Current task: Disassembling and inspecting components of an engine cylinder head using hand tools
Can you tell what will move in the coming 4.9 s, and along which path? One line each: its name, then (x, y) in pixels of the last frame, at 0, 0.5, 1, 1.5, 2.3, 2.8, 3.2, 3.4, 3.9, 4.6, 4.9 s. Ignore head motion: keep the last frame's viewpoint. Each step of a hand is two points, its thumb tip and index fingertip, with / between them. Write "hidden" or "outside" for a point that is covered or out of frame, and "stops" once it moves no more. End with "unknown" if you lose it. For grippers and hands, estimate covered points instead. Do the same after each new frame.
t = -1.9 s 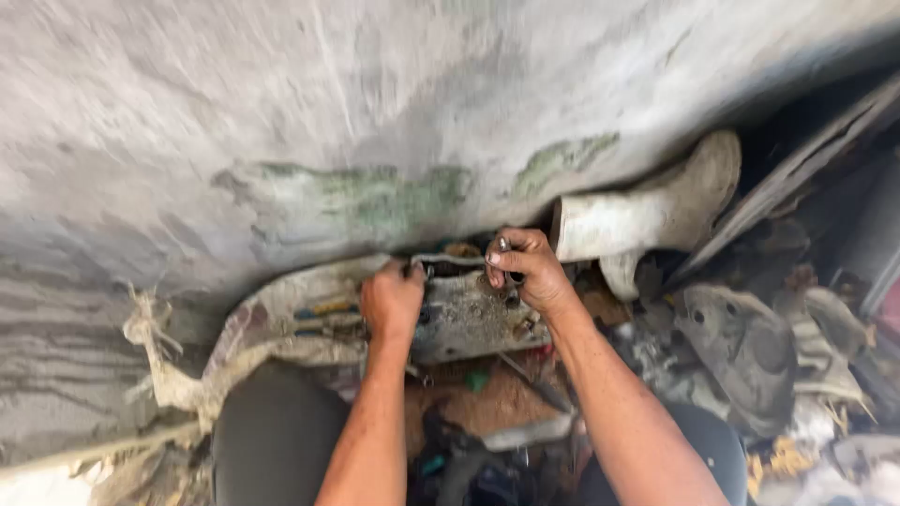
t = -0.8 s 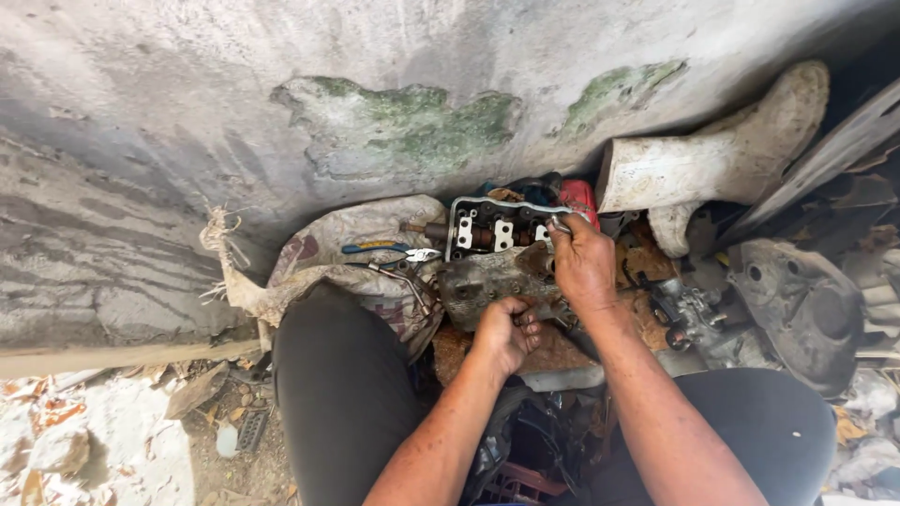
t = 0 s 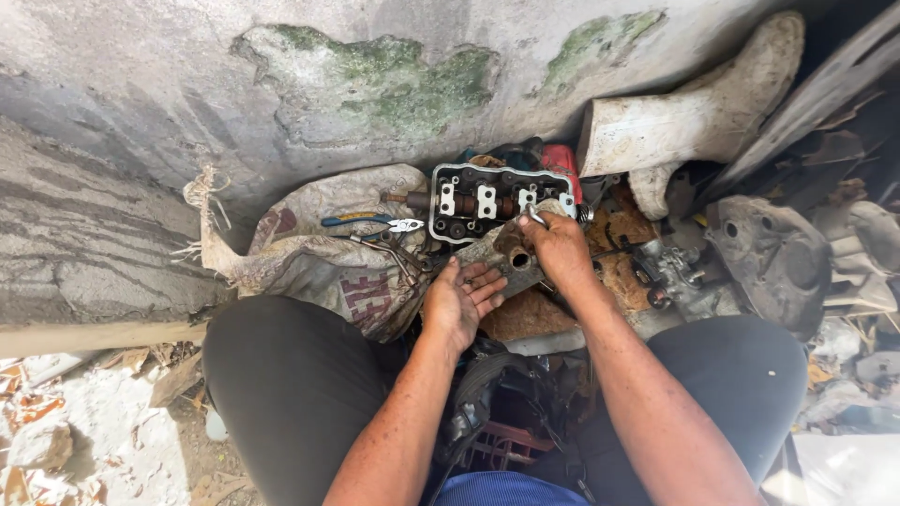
grimy metal valve cover: (509, 256) (512, 256) (520, 262) (554, 275) (478, 175) (509, 174) (491, 170) (487, 173) stops
rusty flanged metal pipe: (516, 256) (536, 265) (558, 275) (580, 285) (519, 205) (553, 210) (559, 148) (548, 155) (537, 157) (552, 157) (538, 157)
silver ring wrench: (536, 216) (514, 239) (528, 241) (613, 299) (543, 274) (596, 219) (607, 115) (579, 144) (569, 161) (611, 116) (605, 113)
left hand: (453, 257)/(487, 265) (478, 268)/(500, 277) (436, 260)/(445, 252) (493, 282)/(493, 271) (455, 174)/(424, 191) (493, 190)/(463, 216) (485, 183)/(488, 216) (478, 186)/(485, 219) (480, 188)/(487, 220) (483, 192)/(483, 211) (484, 192)/(480, 209)
right hand: (524, 217)/(524, 230) (497, 250)/(503, 261) (510, 260)/(509, 268) (586, 315)/(592, 316) (526, 229)/(521, 226) (567, 227)/(563, 209) (602, 131)/(609, 120) (587, 193)/(577, 155) (546, 136)/(554, 117) (613, 131)/(606, 51) (591, 103)/(563, 117)

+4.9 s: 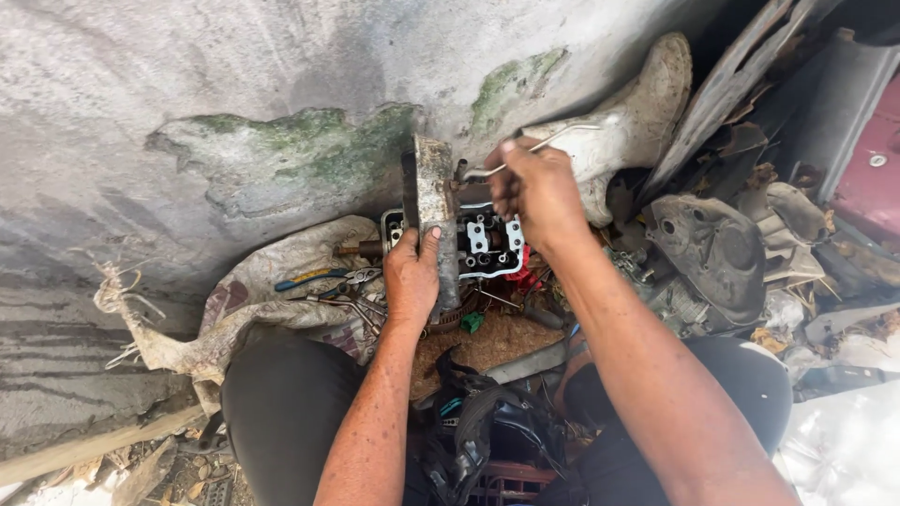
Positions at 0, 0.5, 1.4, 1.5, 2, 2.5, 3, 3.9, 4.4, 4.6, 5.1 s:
rusty flanged metal pipe: (478, 194) (476, 200) (502, 190) (493, 193) (490, 195) (488, 198) (486, 202) (482, 210) (499, 207) (494, 210) (483, 209)
silver ring wrench: (527, 152) (494, 134) (488, 246) (511, 224) (478, 115) (478, 121) (479, 174) (520, 167) (505, 126) (505, 134) (513, 233)
right hand: (513, 145)/(491, 159) (471, 157)/(470, 174) (461, 227)/(466, 219) (474, 213)/(477, 207) (465, 156)/(461, 163) (464, 151)/(461, 163) (452, 196)/(459, 192) (494, 188)/(486, 192) (483, 155)/(480, 165) (486, 160)/(482, 171) (485, 216)/(490, 219)

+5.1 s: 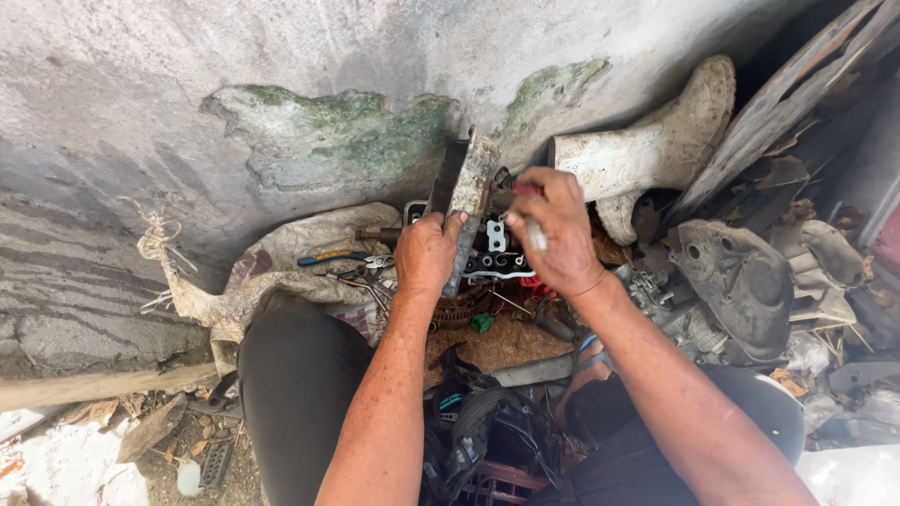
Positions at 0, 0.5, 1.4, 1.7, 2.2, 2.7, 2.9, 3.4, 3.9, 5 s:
silver ring wrench: (532, 228) (490, 172) (495, 171) (485, 167) (488, 171) stops
right hand: (506, 208)/(511, 212) (494, 195)/(500, 198) (499, 195)/(502, 197) (494, 195)/(496, 190) (494, 198)/(503, 200) (496, 190)/(501, 189) (494, 199)/(497, 188) (495, 201)/(488, 188) (499, 197)/(497, 186) (501, 199)/(498, 186)

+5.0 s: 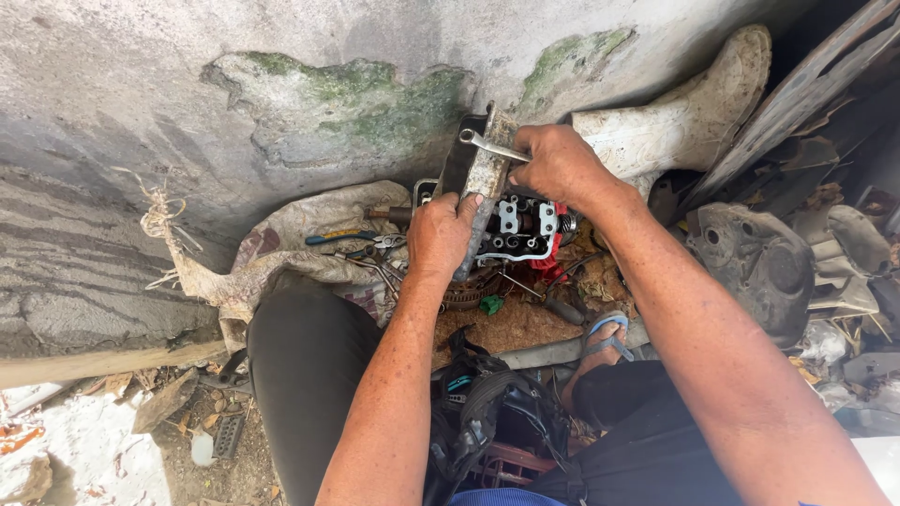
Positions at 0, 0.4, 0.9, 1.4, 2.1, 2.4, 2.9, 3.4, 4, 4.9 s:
grimy metal valve cover: (475, 187) (476, 187) (478, 182) (479, 181) (476, 187) (481, 186) (479, 188) (495, 186) (459, 177) (449, 170)
rusty flanged metal pipe: (522, 190) (526, 189) (535, 190) (544, 191) (550, 203) (555, 202) (549, 204) (556, 176) (557, 142) (564, 223)
silver ring wrench: (505, 152) (509, 156) (492, 172) (584, 156) (595, 87) (628, 194) (587, 216) (614, 154) (631, 111) (598, 218)
left hand: (477, 198)/(466, 222) (478, 199)/(467, 222) (483, 207)/(457, 200) (485, 196)/(466, 214) (487, 203)/(471, 221) (490, 202)/(474, 223) (484, 203)/(469, 223) (488, 190)/(486, 211) (439, 169)/(436, 192) (415, 179)/(407, 172)
right hand: (517, 178)/(514, 165) (518, 176)/(517, 169) (484, 200)/(494, 195) (577, 156)/(571, 156) (587, 100)/(587, 103) (617, 199)/(608, 197) (565, 200)/(569, 208) (568, 168)/(586, 170) (581, 126)/(594, 137) (604, 206)/(582, 219)

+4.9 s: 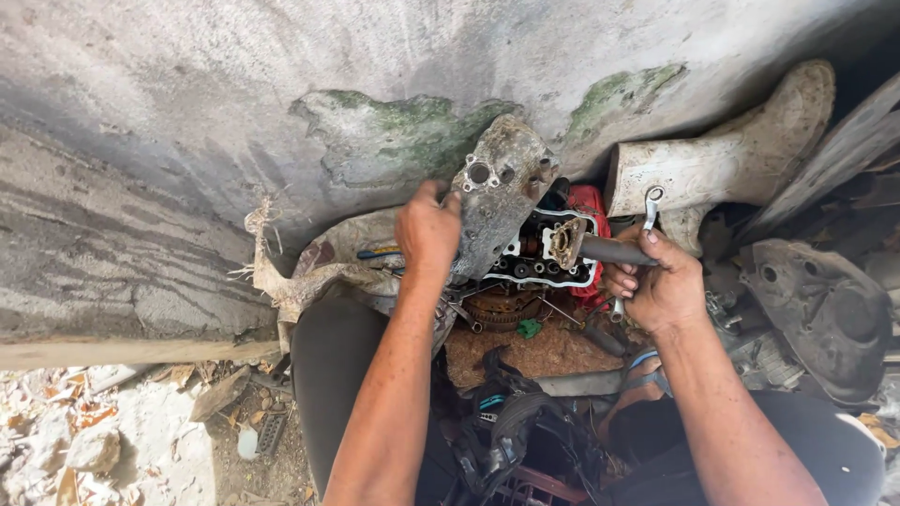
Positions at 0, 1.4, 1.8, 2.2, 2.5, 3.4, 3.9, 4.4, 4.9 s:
rusty flanged metal pipe: (605, 249) (634, 298) (619, 295) (585, 244) (593, 259) (586, 276) (574, 253) (562, 234) (565, 224)
silver ring wrench: (640, 246) (639, 237) (657, 233) (657, 270) (664, 281) (625, 268) (596, 233) (580, 221) (583, 210)
left hand: (462, 201)/(455, 194) (618, 308)/(614, 300) (605, 305)/(596, 305) (597, 299)/(586, 298) (604, 307)/(589, 299) (580, 295)/(576, 299) (565, 254)/(560, 257) (564, 239)/(557, 242) (558, 237)/(556, 238)
right hand: (646, 234)/(624, 246) (654, 250)/(627, 267) (634, 236)/(625, 244) (607, 297)/(622, 264) (611, 307)/(625, 282) (591, 294)/(602, 276) (577, 255)/(590, 247) (574, 234)/(582, 233) (578, 231)/(578, 230)

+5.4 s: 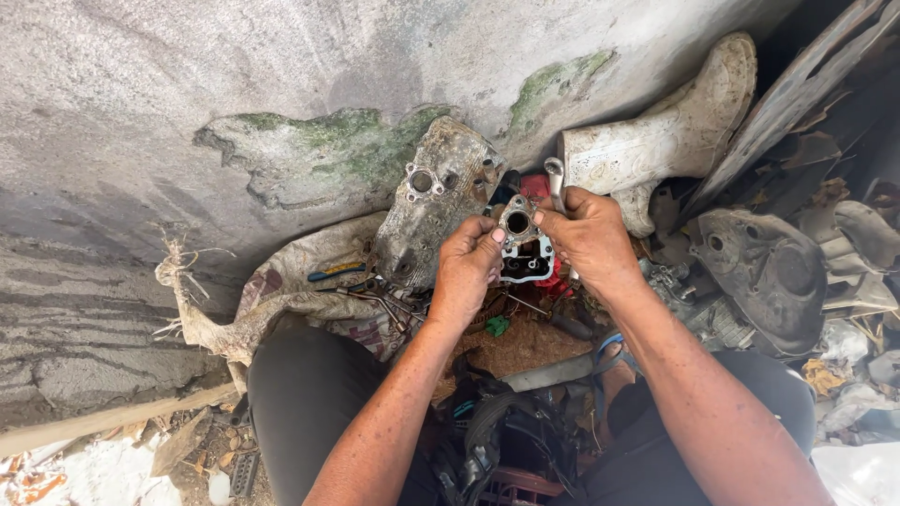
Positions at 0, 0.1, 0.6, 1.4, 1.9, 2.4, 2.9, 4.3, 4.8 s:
silver ring wrench: (557, 194) (568, 207) (560, 223) (575, 228) stops
left hand: (500, 231)/(505, 232) (494, 226)/(500, 229) (487, 223)/(496, 229) (475, 213)/(470, 201) (490, 220)/(493, 213) (507, 245)/(509, 233) (504, 234)/(506, 232) (502, 231)/(500, 224) (483, 226)/(491, 226)
right hand: (533, 209)/(538, 210) (537, 207)/(543, 208) (542, 242)/(523, 207) (556, 203)/(545, 201) (561, 199)/(543, 202) stops

